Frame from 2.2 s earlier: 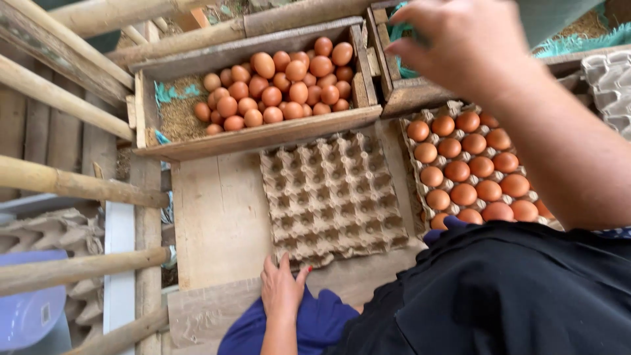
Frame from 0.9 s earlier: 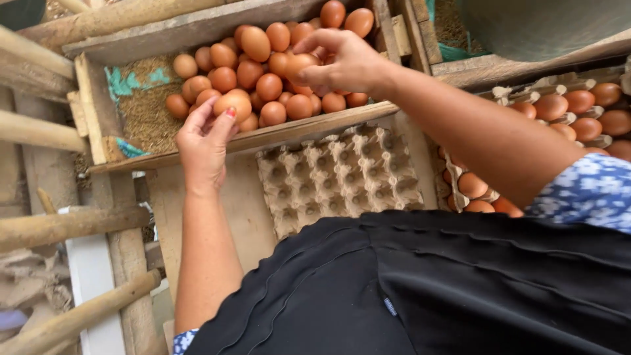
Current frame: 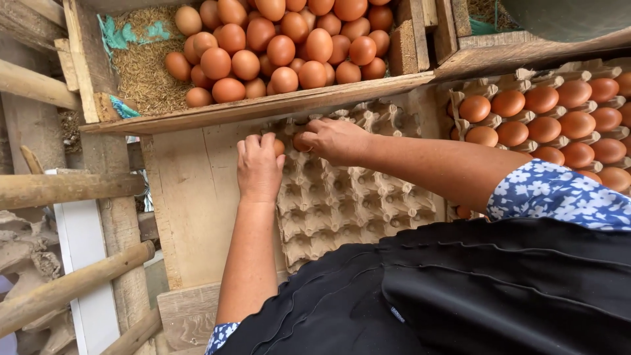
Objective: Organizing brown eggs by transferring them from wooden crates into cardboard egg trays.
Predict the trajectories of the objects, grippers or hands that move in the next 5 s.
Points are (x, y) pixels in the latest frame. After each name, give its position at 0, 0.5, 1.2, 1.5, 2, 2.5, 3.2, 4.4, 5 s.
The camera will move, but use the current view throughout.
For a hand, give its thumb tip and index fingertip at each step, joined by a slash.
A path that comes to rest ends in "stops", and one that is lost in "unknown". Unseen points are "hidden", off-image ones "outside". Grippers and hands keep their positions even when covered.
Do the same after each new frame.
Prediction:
brown egg: (284, 80) (284, 80) (287, 72) (273, 84) (304, 138) (322, 139) (341, 135) (332, 136) (332, 136)
brown egg: (318, 45) (318, 45) (340, 44) (365, 80) (370, 120) (352, 134) (357, 131) stops
brown egg: (313, 75) (313, 75) (313, 75) (313, 75) (313, 75) (313, 75) (313, 75) (387, 130) (382, 126)
brown egg: (362, 50) (362, 50) (362, 50) (362, 50) (362, 50) (362, 50) (359, 55) (406, 125) (408, 120)
left hand: (282, 160)/(272, 138) (274, 116)/(273, 101) (300, 76)/(282, 62) (292, 99)/(259, 64) (318, 150)/(294, 126) (344, 146)/(322, 121) (346, 126)/(341, 115) (389, 141)/(394, 117) (311, 20)/outside
right hand: (313, 149)/(309, 146) (332, 66)/(318, 40) (349, 38)/(338, 27) (380, 67)/(349, 57) (376, 125)/(365, 103) (360, 146)/(352, 129) (374, 63)/(354, 41) (412, 139)/(408, 124) (365, 0)/outside

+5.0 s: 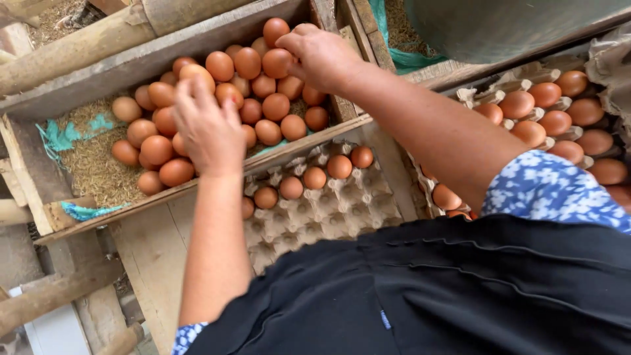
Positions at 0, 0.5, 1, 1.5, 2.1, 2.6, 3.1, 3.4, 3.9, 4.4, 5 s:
light brown egg: (196, 79) (189, 78) (234, 240) (254, 223) (250, 226) stops
brown egg: (277, 62) (275, 66) (242, 136) (278, 210) (270, 220) stops
brown egg: (157, 150) (157, 150) (157, 150) (157, 150) (157, 150) (159, 142) (179, 184) (262, 227) (294, 205) (295, 210) (298, 208)
brown egg: (218, 124) (218, 124) (218, 124) (218, 124) (218, 124) (217, 122) (249, 151) (312, 183) (344, 192) (320, 201) (323, 198)
left hand: (228, 98)/(200, 75) (208, 84)/(165, 57) (246, 249)/(218, 237) (260, 240)/(242, 230) (230, 235)/(220, 232) (167, 153)/(140, 131) (183, 196)/(155, 175) (253, 236)/(246, 218) (305, 219)/(297, 211) (298, 218)/(298, 213) (173, 193)/(149, 183)
right hand: (281, 63)/(285, 53) (282, 78)/(280, 58) (255, 174)/(258, 160) (278, 236)/(261, 214) (247, 225)/(243, 214) (221, 137)/(202, 108) (251, 161)/(241, 134) (323, 185)/(307, 167) (344, 190)/(337, 176) (329, 212)/(316, 199) (225, 166)/(210, 154)

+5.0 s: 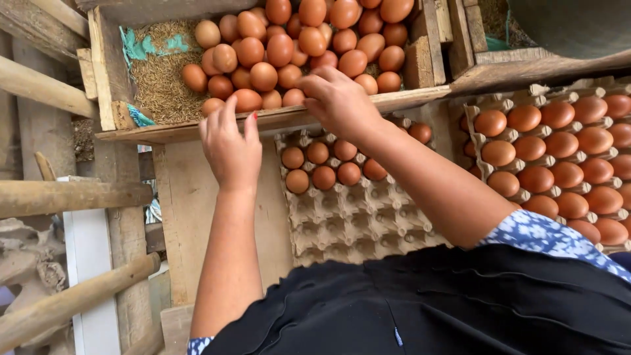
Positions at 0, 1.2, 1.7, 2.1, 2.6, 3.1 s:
brown egg: (263, 76) (341, 156) (403, 166) (405, 164) (399, 162) (399, 162)
brown egg: hidden (447, 136) (451, 164) (435, 160) (441, 158) hidden
left hand: (253, 114)/(235, 97) (343, 160)/(330, 138) (409, 181)/(410, 157) (408, 166)/(410, 158) (351, 111)/(351, 96) (306, 48)/(317, 29)
right hand: (309, 100)/(299, 84) (454, 141)/(435, 114) (437, 175)/(447, 149) (429, 168)/(428, 162) (406, 96)/(406, 88) (352, 75)/(362, 49)

